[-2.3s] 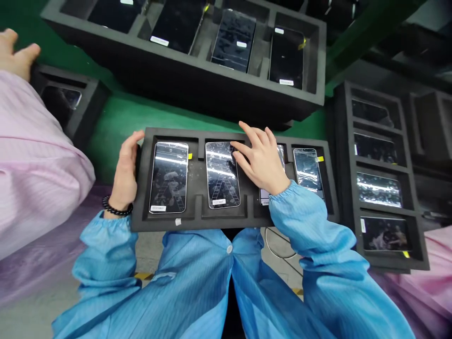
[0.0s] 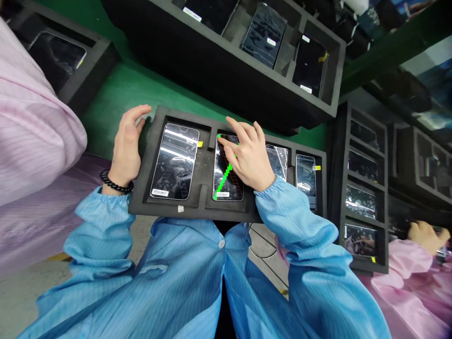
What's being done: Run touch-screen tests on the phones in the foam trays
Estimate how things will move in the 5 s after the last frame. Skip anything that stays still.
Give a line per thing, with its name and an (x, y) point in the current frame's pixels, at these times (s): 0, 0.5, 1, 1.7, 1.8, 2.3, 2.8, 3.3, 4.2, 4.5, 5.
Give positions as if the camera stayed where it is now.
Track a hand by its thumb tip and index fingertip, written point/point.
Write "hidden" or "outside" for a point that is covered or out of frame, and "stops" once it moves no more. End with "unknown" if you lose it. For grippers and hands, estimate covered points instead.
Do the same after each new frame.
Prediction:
black foam tray: (233, 169) (233, 169) (231, 168) (244, 172) stops
left hand: (128, 124)/(150, 109) (129, 123)/(149, 109) (132, 125)/(149, 108) (165, 29)/(179, 12) (163, 25)/(178, 14) (157, 25)/(175, 15) (153, 24)/(174, 16) (152, 24)/(172, 16) (152, 25)/(174, 17) (152, 26)/(176, 17) (154, 25)/(178, 19)
right hand: (224, 146)/(217, 141) (233, 170)/(225, 164) (247, 204)/(236, 193) (218, 138)/(210, 139) (209, 136)/(202, 135) (194, 140)/(190, 139) (175, 166)/(172, 161) (154, 193)/(153, 187) (169, 133)/(166, 133) (171, 150)/(168, 146) (176, 178)/(171, 170)

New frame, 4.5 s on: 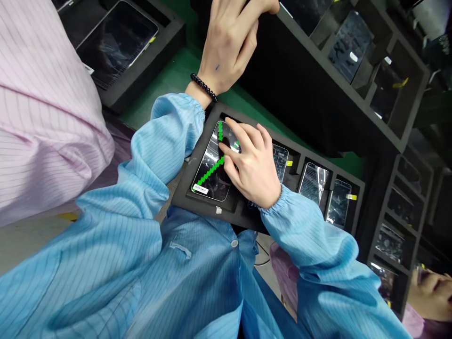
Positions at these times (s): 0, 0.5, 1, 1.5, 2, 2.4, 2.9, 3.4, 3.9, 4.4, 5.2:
left hand: (250, 23)/(271, 16) (247, 22)/(269, 18) (250, 23)/(254, 21) (264, 50)/(290, 18) (240, 142)/(239, 101) (246, 148)/(239, 98) (204, 190)/(220, 173) (196, 223)/(209, 191) (194, 224)/(204, 190) (191, 225)/(200, 194) (191, 226)/(199, 191)
right hand: (225, 155)/(218, 149) (226, 186)/(219, 175) (229, 215)/(221, 207) (342, 190)/(317, 176) (303, 198)/(287, 189) (294, 184)/(294, 166) (296, 228)/(283, 214) (258, 227)/(255, 206) (255, 227)/(254, 204) (255, 226)/(257, 202) (259, 228)/(259, 203)

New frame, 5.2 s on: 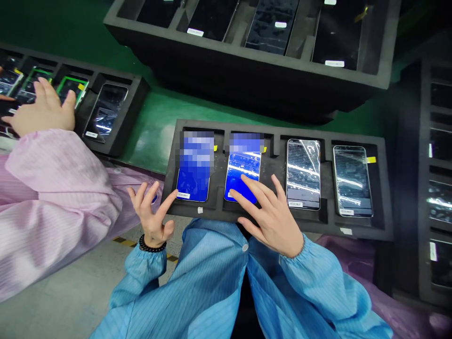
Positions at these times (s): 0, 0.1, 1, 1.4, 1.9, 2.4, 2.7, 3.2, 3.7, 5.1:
smartphone with yellow-tabbed film: (244, 168) (244, 168) (259, 176) (269, 183) (322, 246) (323, 260) (332, 275) (316, 268) hidden (341, 279)
left hand: (173, 224)/(177, 193) (167, 225)/(163, 192) (257, 166)/(252, 157) (268, 187)/(273, 164) (295, 214)/(351, 249) (294, 227)/(338, 266) (292, 235)/(349, 292) (278, 230)/(316, 249) unknown
right hand: (237, 216)/(230, 191) (246, 214)/(241, 182) (317, 183)/(313, 152) (367, 230)/(352, 216) (419, 243)/(392, 263) outside/(368, 338) outside outside (386, 219)/(328, 213) (424, 184)/(314, 176)

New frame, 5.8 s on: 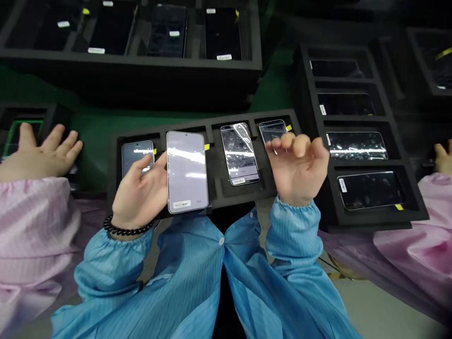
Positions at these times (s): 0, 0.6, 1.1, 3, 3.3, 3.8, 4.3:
smartphone with yellow-tabbed film: (187, 171) (192, 158) stops
smartphone with yellow-tabbed film: (138, 162) (141, 167) hidden (199, 221) (199, 216) (201, 214) (199, 204)
left hand: (161, 151)/(188, 144) (164, 171)/(144, 155) unknown
right hand: (315, 132)/(294, 159) (272, 157)/(259, 167) (264, 156)/(252, 168) (227, 221)/(236, 222) (222, 231)/(237, 228) (243, 201)/(227, 172) (215, 237)/(225, 237)

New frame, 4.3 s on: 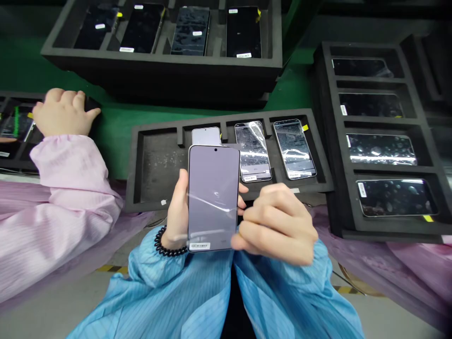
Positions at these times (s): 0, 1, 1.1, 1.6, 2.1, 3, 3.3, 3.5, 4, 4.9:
smartphone with yellow-tabbed film: (213, 198) (228, 208) (230, 209) (236, 208) (238, 212) (161, 161) stops
right hand: (234, 226)/(240, 230) (224, 167)/(226, 182) (241, 155)/(226, 170) (258, 147)/(228, 157) (250, 143)/(230, 153) (249, 170)/(234, 174) (213, 188)/(205, 181) (205, 195)/(199, 178) (205, 195)/(198, 176) (205, 194)/(199, 174)

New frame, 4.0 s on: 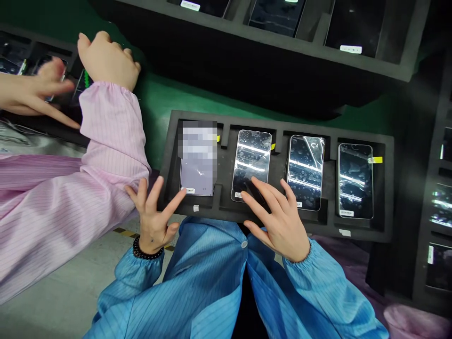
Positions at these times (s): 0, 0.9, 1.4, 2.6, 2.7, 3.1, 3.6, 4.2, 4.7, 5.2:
black foam tray: (279, 172) (279, 172) (279, 172) (279, 172) (279, 172) (279, 172) (279, 172) (279, 172) (279, 172) (270, 179)
left hand: (180, 227)/(183, 191) (176, 226)/(171, 192) (177, 224)/(171, 193) (176, 226)/(169, 190) (177, 226)/(173, 187) (191, 179)/(196, 139) (191, 173)/(203, 145) (200, 181)/(214, 154) (180, 179)/(195, 143) unknown
right hand: (243, 218)/(239, 193) (244, 217)/(241, 192) (244, 217)/(242, 191) (245, 217)/(243, 190) (246, 217)/(243, 191) (277, 194)/(264, 178) (285, 182)/(271, 168) (280, 182)/(267, 158) (308, 186)/(307, 156) (377, 214)/(404, 196)

